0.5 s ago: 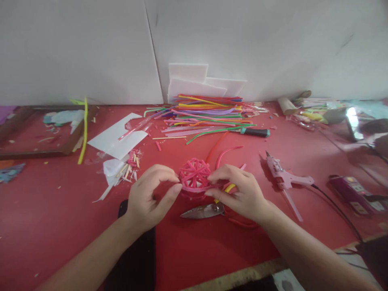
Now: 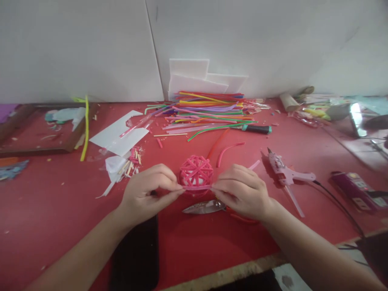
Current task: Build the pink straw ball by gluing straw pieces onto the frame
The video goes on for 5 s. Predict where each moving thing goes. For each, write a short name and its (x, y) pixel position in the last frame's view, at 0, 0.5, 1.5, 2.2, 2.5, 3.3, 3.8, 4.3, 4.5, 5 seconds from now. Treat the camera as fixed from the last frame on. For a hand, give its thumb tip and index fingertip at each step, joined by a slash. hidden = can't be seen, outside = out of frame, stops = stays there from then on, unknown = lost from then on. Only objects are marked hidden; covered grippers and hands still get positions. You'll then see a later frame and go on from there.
flat pink straw strip: (199, 188) (197, 189) (193, 193) (194, 193) (194, 194) (198, 192) (198, 194) stops
left hand: (180, 189)/(181, 191) (185, 192)/(178, 181) (197, 194)/(188, 158) (196, 196)/(193, 163) (194, 198)/(190, 162) (189, 191)/(191, 190) (188, 192)/(193, 192) (184, 193)/(191, 193) (184, 193)/(191, 192) (181, 191)/(189, 192)
right hand: (215, 187)/(213, 191) (211, 189)/(213, 189) (211, 189)/(206, 187) (209, 193)/(203, 189) (212, 192)/(203, 189) (210, 193)/(204, 190) (204, 197)/(202, 192) stops

